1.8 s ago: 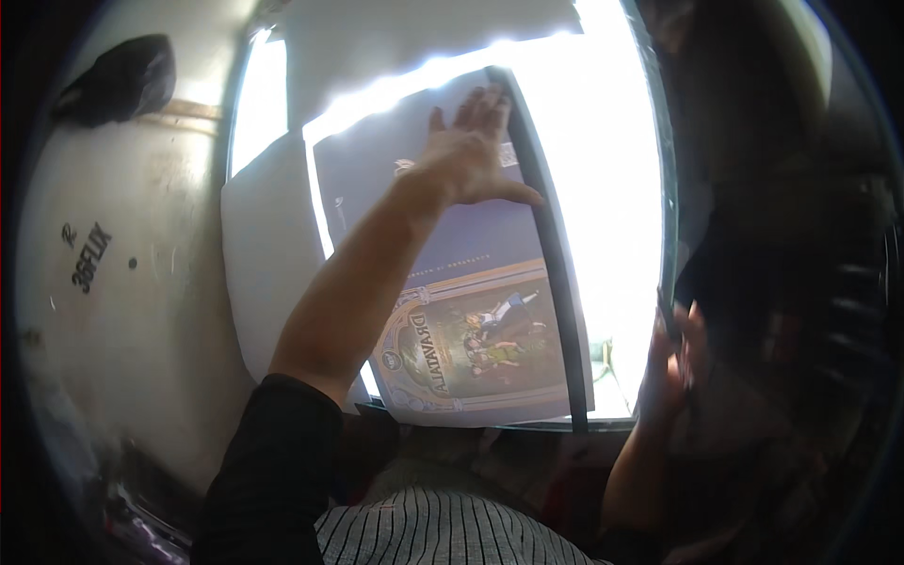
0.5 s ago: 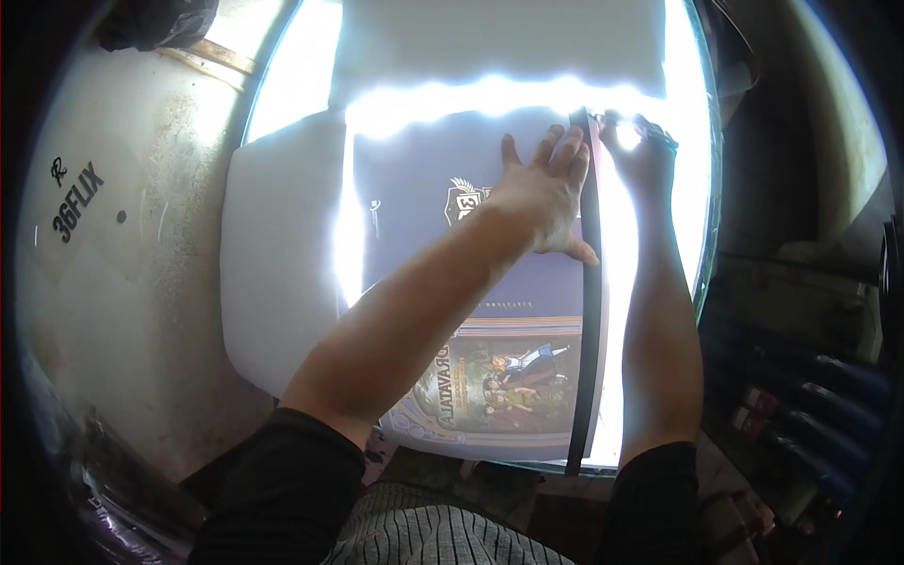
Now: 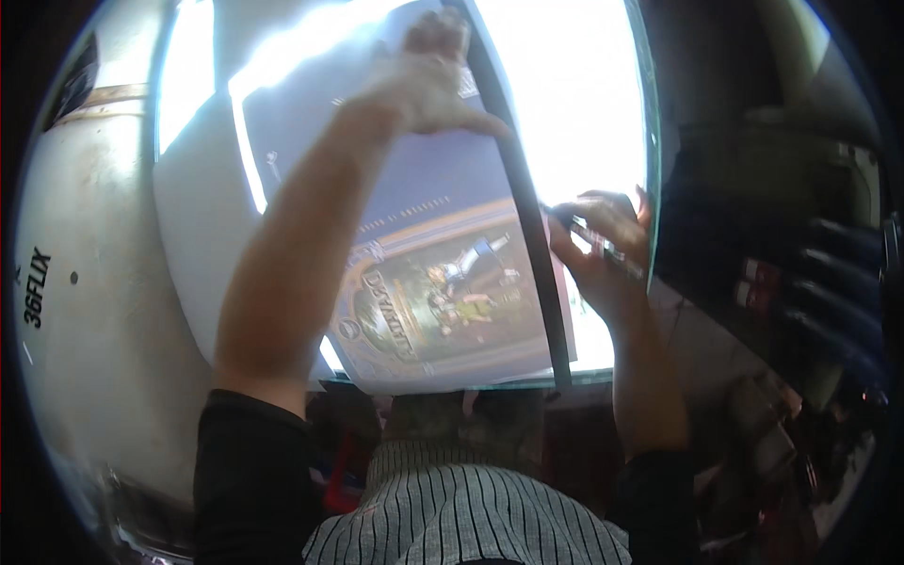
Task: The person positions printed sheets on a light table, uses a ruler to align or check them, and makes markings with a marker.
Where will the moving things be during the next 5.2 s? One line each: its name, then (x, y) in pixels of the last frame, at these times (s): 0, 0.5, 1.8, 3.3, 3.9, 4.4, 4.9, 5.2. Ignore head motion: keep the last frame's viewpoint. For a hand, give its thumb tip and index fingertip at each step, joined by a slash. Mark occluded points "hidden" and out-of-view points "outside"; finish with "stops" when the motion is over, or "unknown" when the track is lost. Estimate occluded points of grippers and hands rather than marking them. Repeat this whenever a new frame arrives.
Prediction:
long dark ruler: (525, 198) (517, 217) (540, 228) (522, 231) (517, 233) (508, 230) (518, 234) (522, 236)
marker pen: (600, 243) (610, 420) (617, 404) (595, 396) (595, 394) (593, 397) (594, 393) (673, 376)
printed cover sheet: (403, 215) (418, 216) (502, 185) (495, 188) stops
left hand: (501, 124)/(455, 9) (488, 132)/(435, 14) (461, 163)/(429, 97) (478, 161)/(424, 90) (475, 171)/(425, 83) unknown
right hand: (553, 220)/(556, 202) (594, 401)/(603, 390) (610, 383)/(617, 367) (590, 389)/(590, 378) (583, 389)/(587, 379) (583, 389)/(586, 380) (582, 389)/(586, 380) (659, 373)/(670, 354)

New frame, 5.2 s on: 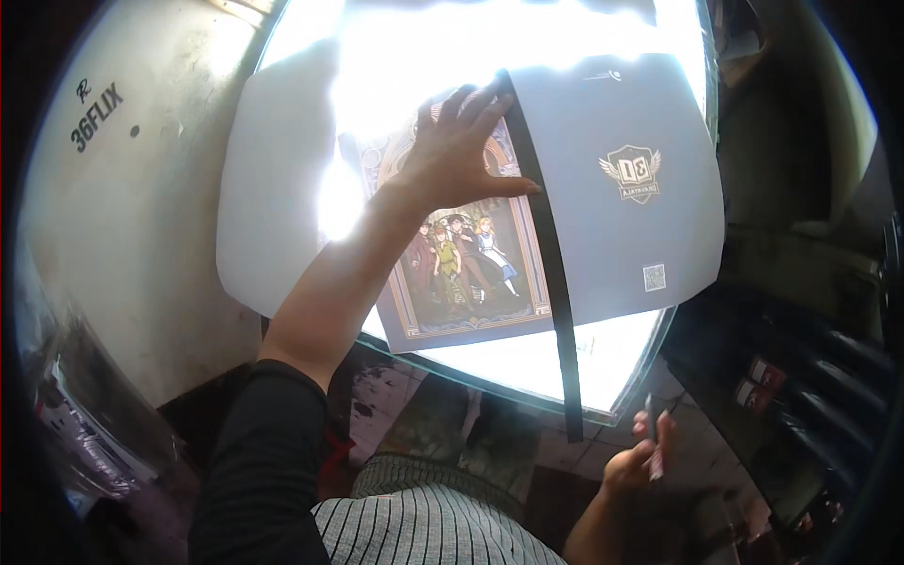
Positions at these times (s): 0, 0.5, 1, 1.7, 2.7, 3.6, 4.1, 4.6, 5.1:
marker pen: (654, 441) (579, 61) (596, 131) (587, 446) (571, 445) stops
left hand: (526, 193)/(503, 92) (541, 206)/(512, 92) unknown
right hand: (641, 435)/(658, 418) (536, 60)/(542, 58) (555, 131)/(559, 126) (556, 441)/(584, 424) (556, 437)/(574, 415) stops

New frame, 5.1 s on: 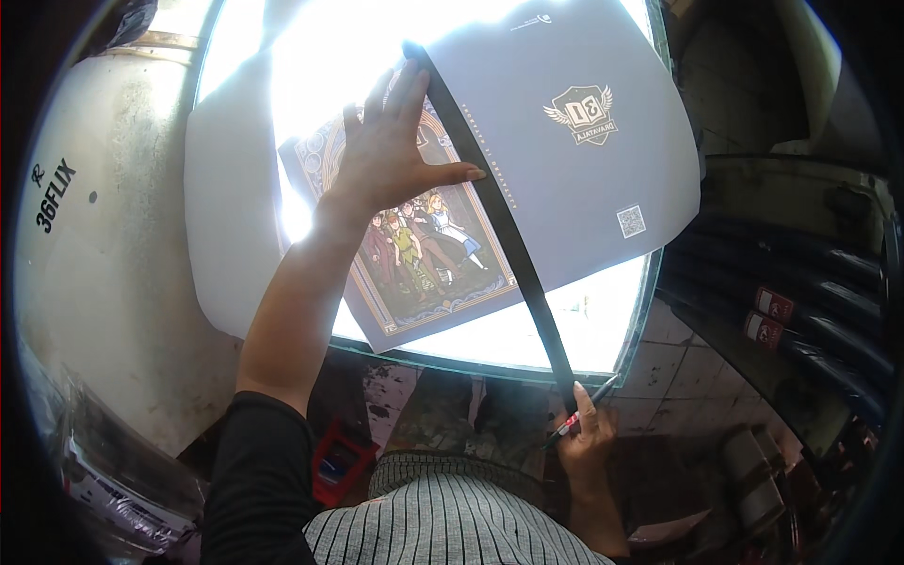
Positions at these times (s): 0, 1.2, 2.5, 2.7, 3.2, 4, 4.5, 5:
marker pen: (579, 415) (580, 413) (582, 413) (582, 412) (582, 412) (581, 411) (588, 410) (605, 167)
right hand: (562, 409)/(578, 382) (565, 408)/(578, 380) (566, 409)/(579, 379) (568, 409)/(578, 379) (568, 408)/(579, 379) (567, 409)/(579, 380) (568, 410)/(586, 380) (570, 154)/(576, 135)

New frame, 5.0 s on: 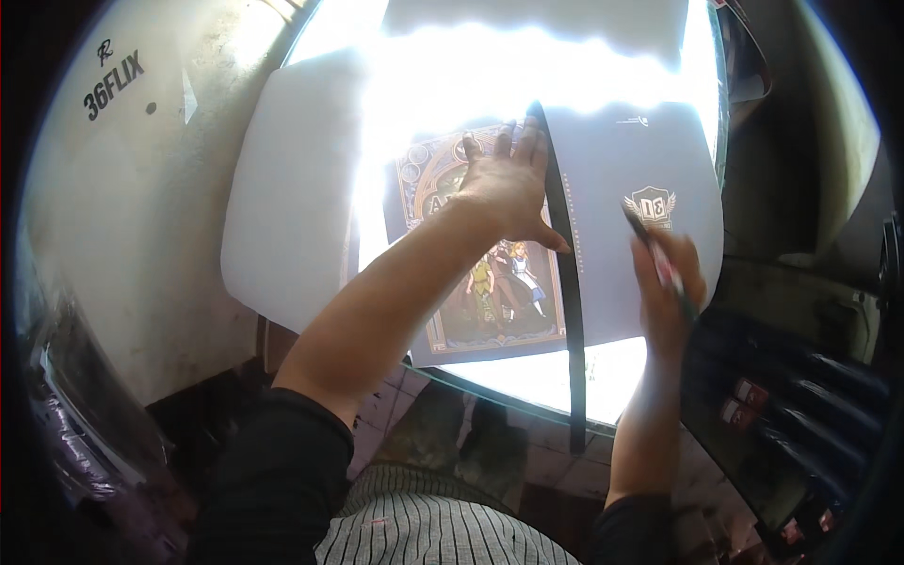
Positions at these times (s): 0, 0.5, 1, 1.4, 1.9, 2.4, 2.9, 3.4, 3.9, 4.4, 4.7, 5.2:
long dark ruler: (568, 273) (565, 271) (561, 269) (556, 246) (573, 253) (591, 249) (596, 241) (605, 243) (599, 242) (609, 269) (673, 291) (629, 268)
marker pen: (661, 260) (599, 121) (614, 421) (606, 400) (602, 404) (614, 400) (617, 394) (618, 399) (614, 396) (616, 408) (617, 415) (618, 425)
printed cover sheet: (565, 233) (560, 231) (555, 229) (565, 221) (560, 72) (567, 3) outside stops
printed cover sheet: (292, 191) (292, 191) (292, 191) (292, 191) (292, 191) (292, 191) (292, 191) (289, 176) (267, 155) (452, 138) (570, 197) (537, 254)
right hand: (637, 242)/(647, 229) (564, 114)/(566, 106) (589, 400)/(596, 394) (575, 382)/(617, 365) (568, 381)/(627, 370) (581, 383)/(629, 375) (594, 378)/(639, 365) (597, 377)/(638, 369) (592, 374)/(634, 364) (618, 395)/(661, 405) (642, 430)/(654, 435) (606, 406)/(633, 400)

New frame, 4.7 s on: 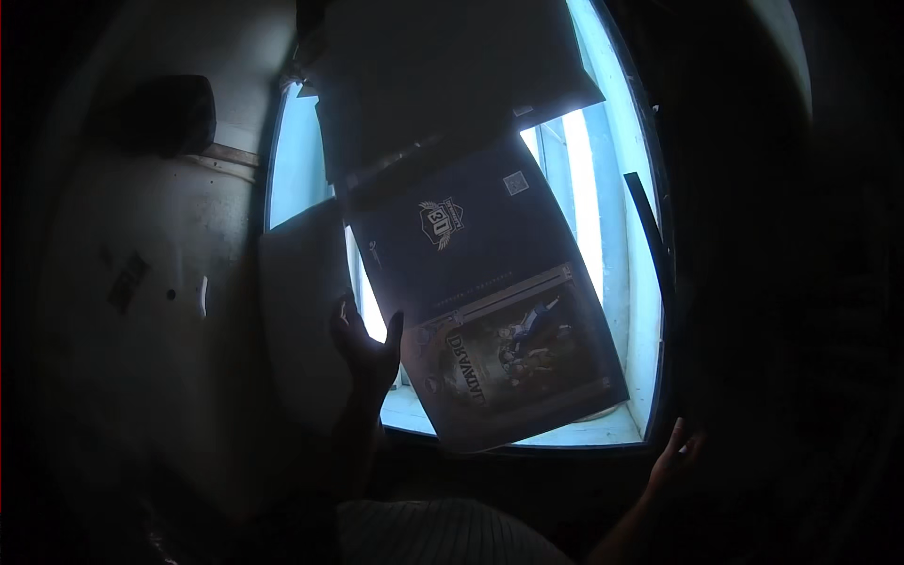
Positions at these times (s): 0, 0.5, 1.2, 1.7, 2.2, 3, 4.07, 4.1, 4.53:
long dark ruler: (664, 282) (605, 289) (594, 274) (605, 291) (593, 315) (576, 310) (596, 293) stops
marker pen: (638, 421) (644, 429) (627, 427) (641, 466) (606, 475) stops
printed cover sheet: (480, 294) (512, 317) (500, 321) (503, 318) (490, 309) hidden (500, 312) stops
left hand: (401, 313)/(353, 287) (527, 302)/(520, 251) (554, 222)/(537, 165) (577, 210)/(556, 153) (558, 194)/(547, 141) unknown
right hand: (679, 421)/(697, 418) (627, 416)/(650, 402) (618, 408)/(639, 398) (628, 447)/(651, 440) (607, 455)/(617, 450) (601, 460)/(616, 447) (609, 464)/(611, 453) stops

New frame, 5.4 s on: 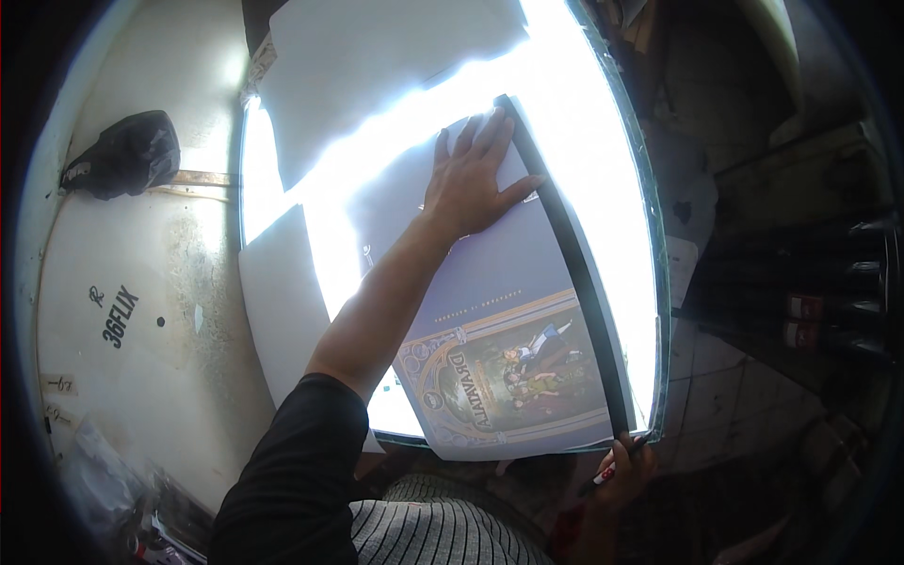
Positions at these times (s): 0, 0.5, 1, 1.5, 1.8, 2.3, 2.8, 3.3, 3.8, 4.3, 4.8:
long dark ruler: (576, 263) (571, 264) (588, 301) (587, 279) (576, 256) (582, 254) (592, 293) (573, 293) (613, 280) (652, 234) (614, 236)
marker pen: (612, 468) (606, 469) (609, 471) (689, 243) (578, 91) (576, 103) (651, 467) (651, 429) (671, 418) (693, 423) (668, 425)
printed cover sheet: (480, 304) (475, 305) (485, 305) (484, 299) (474, 300) (478, 305) (489, 305) (481, 303) (502, 290) (514, 282) (514, 259)
left hand: (539, 178)/(505, 115) (536, 181)/(501, 116) (554, 217)/(519, 108) (558, 220)/(513, 109) (561, 222)/(507, 114) (572, 226)/(519, 118) (561, 215)/(509, 105) (549, 337)/(503, 280) (564, 357)/(539, 294) (503, 354)/(542, 314) (536, 383)/(535, 317)
right hand: (619, 448)/(619, 441) (612, 451)/(615, 442) (608, 453)/(615, 443) (649, 223)/(662, 206) (530, 90)/(543, 84) (540, 113)/(546, 105) (633, 448)/(641, 436) (618, 420)/(674, 397) (640, 416)/(673, 392) (683, 394)/(693, 385) (652, 400)/(666, 390)

